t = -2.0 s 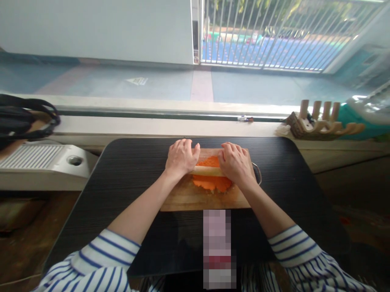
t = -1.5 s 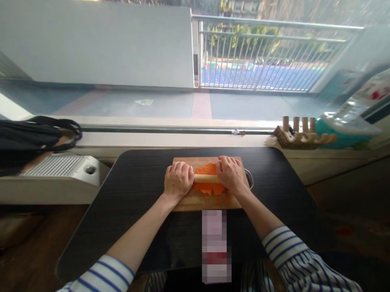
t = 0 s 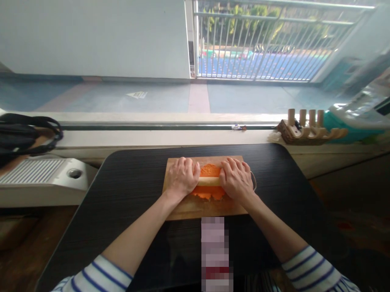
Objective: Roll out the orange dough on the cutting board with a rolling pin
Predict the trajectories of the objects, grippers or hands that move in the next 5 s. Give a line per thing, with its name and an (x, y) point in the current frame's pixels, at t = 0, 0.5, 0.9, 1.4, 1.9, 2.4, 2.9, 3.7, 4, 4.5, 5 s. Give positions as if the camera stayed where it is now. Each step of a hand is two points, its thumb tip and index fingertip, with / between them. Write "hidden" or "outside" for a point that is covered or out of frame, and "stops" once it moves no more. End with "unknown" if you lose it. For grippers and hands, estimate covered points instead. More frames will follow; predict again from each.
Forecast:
wooden rolling pin: (210, 182) (209, 175) (209, 180) (209, 173) (208, 175) (207, 170) (207, 174) (207, 168) (208, 166) (209, 172) (212, 185)
left hand: (198, 164)/(192, 168) (197, 153)/(191, 156) (197, 161)/(193, 163) (197, 150)/(192, 152) (195, 153)/(192, 155) (194, 145)/(192, 148) (194, 153)/(191, 155) (195, 144)/(192, 145) (195, 144)/(193, 146) (198, 156)/(195, 161) (202, 183)/(198, 180)
right hand: (223, 170)/(221, 164) (224, 160)/(222, 154) (223, 169)/(221, 163) (223, 158)/(221, 151) (223, 161)/(220, 155) (222, 153)/(221, 149) (222, 160)/(220, 154) (222, 149)/(220, 146) (222, 145)/(221, 144) (223, 156)/(222, 155) (223, 183)/(223, 173)

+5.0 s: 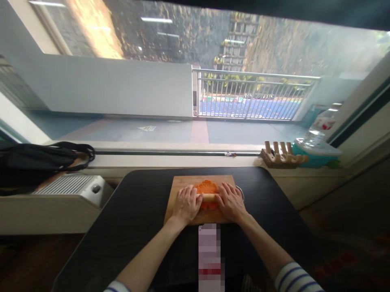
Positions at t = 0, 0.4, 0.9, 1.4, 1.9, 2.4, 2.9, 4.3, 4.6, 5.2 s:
wooden rolling pin: (208, 198) (201, 198) (209, 174) (209, 174) (200, 185) (205, 186) (207, 195) (209, 197) stops
left hand: (201, 195)/(198, 194) (176, 190)/(176, 192) (200, 202)/(194, 198) (207, 204)/(197, 189) (208, 208)/(197, 190) (205, 208)/(196, 193) (196, 195)/(192, 188) (201, 188)/(196, 182) (200, 186)/(197, 182) (200, 183)/(199, 179)
right hand: (217, 195)/(218, 188) (219, 204)/(218, 199) (216, 183)/(217, 186) (218, 185)/(220, 188) (213, 193)/(212, 190) (217, 195)/(215, 190) (219, 200)/(216, 192) (218, 201)/(216, 195) (216, 196)/(216, 186) (218, 186)/(217, 183)

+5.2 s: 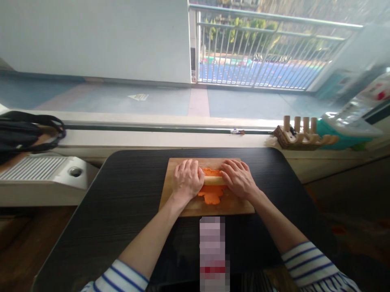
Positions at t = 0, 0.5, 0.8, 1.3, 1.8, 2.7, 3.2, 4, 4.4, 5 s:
left hand: (200, 169)/(198, 163) (191, 168)/(190, 164) (191, 163)/(190, 157) (190, 169)/(190, 163) (192, 160)/(192, 157) (193, 157)/(192, 154) (192, 162)/(192, 158) (192, 164)/(193, 162) (192, 158)/(192, 155) (192, 160)/(192, 159)
right hand: (222, 173)/(221, 168) (232, 170)/(228, 164) (231, 167)/(228, 160) (233, 172)/(229, 164) (229, 165)/(226, 158) (229, 162)/(226, 155) (229, 168)/(226, 160) (229, 168)/(226, 160) (229, 162)/(227, 155) (229, 166)/(227, 159)

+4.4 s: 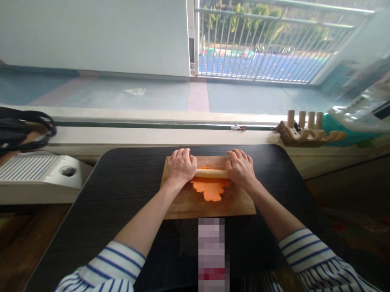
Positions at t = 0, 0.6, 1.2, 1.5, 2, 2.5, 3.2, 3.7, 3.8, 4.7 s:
left hand: (191, 156)/(190, 153) (190, 159)/(191, 157) (191, 150)/(190, 148) (190, 150)/(189, 149) (188, 157)/(188, 156) (191, 149)/(191, 148) (189, 160)/(190, 158) (191, 150)/(191, 150) (191, 148)/(191, 148) (188, 161)/(189, 160)
right hand: (229, 160)/(227, 153) (229, 164)/(227, 157) (229, 156)/(227, 150) (229, 156)/(226, 151) (229, 163)/(226, 158) (228, 155)/(226, 150) (229, 165)/(226, 161) (228, 156)/(225, 151) (228, 155)/(226, 150) (228, 168)/(225, 164)

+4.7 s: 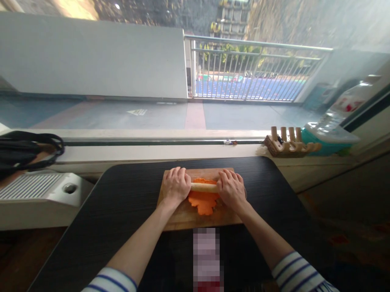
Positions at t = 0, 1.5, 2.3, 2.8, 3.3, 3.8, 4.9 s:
wooden rolling pin: (204, 187) (204, 183) (204, 177) (203, 181) (208, 170) (213, 170) (218, 173)
left hand: (184, 174)/(185, 173) (187, 168)/(188, 166) (188, 159)/(189, 162) (184, 163)/(186, 162) (180, 191)/(178, 191) (191, 195)/(185, 191) (198, 193)/(196, 189)
right hand: (221, 179)/(219, 175) (221, 173)/(218, 168) (221, 163)/(219, 162) (214, 190)/(214, 178) (219, 183)/(218, 182) (218, 179)/(219, 186) (219, 190)/(222, 186)

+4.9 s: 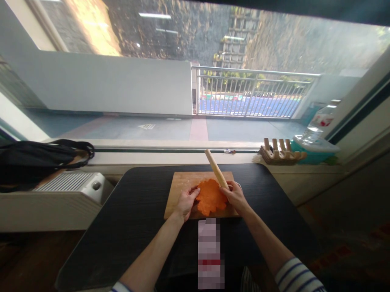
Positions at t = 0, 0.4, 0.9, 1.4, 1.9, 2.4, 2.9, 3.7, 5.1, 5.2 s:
wooden rolling pin: (219, 174) (217, 174) (211, 193) (212, 196) (214, 191) (212, 195) (212, 191) (209, 189) (210, 183) (210, 185)
left hand: (202, 188)/(200, 187) (201, 180)/(199, 181) (202, 182)/(200, 175) (206, 181)/(202, 175) (207, 172)/(202, 172) (206, 178)/(200, 173) (204, 170)/(203, 170) (198, 175)/(194, 177) (200, 164)/(196, 168) (199, 167)/(196, 170)
right hand: (219, 187)/(222, 185) (221, 188)/(223, 186) (223, 201)/(219, 196) (221, 192)/(221, 185) (225, 181)/(222, 177) (221, 193)/(221, 183) (223, 184)/(221, 179) (222, 182)/(222, 177) (223, 173)/(221, 173) (222, 176)/(221, 175)

